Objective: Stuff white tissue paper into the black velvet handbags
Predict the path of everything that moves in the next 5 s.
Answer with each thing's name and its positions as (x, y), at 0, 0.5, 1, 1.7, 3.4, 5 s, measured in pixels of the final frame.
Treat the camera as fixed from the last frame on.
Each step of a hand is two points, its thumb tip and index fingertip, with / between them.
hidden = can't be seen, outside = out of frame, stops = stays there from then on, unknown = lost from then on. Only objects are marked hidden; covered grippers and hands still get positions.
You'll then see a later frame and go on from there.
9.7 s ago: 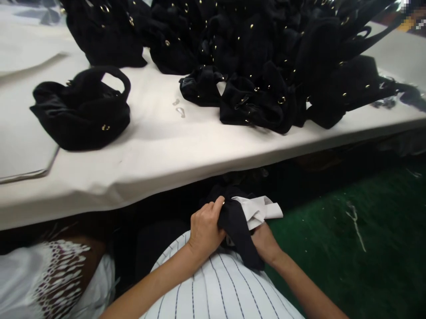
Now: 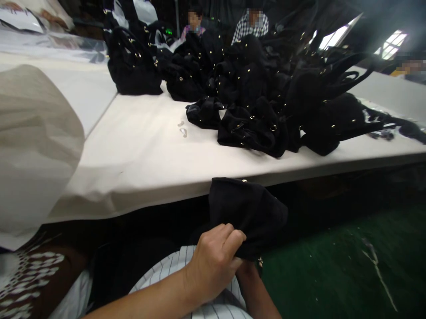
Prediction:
black velvet handbag: (246, 217) (225, 188) (190, 152) (189, 147) (203, 218) (169, 148)
white tissue paper: hidden (223, 212) (184, 141) (181, 137) (184, 193) hidden
left hand: (228, 247)/(244, 243) (181, 166)/(178, 140) (146, 157)/(143, 152) (170, 152)/(170, 140) (169, 190)/(166, 184) (152, 125)/(154, 125)

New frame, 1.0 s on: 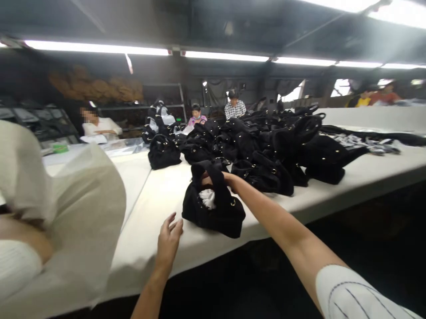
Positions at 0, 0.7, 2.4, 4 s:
black velvet handbag: (213, 206) (213, 202) (236, 266) (196, 206)
white tissue paper: (208, 198) (206, 196) (216, 243) hidden
left hand: (181, 217)/(176, 213) (200, 209)/(200, 200) (203, 244)/(200, 238) (185, 192)/(184, 190)
right hand: (201, 168)/(202, 174) (216, 200)/(214, 188) (210, 287)/(190, 264) (203, 192)/(198, 191)

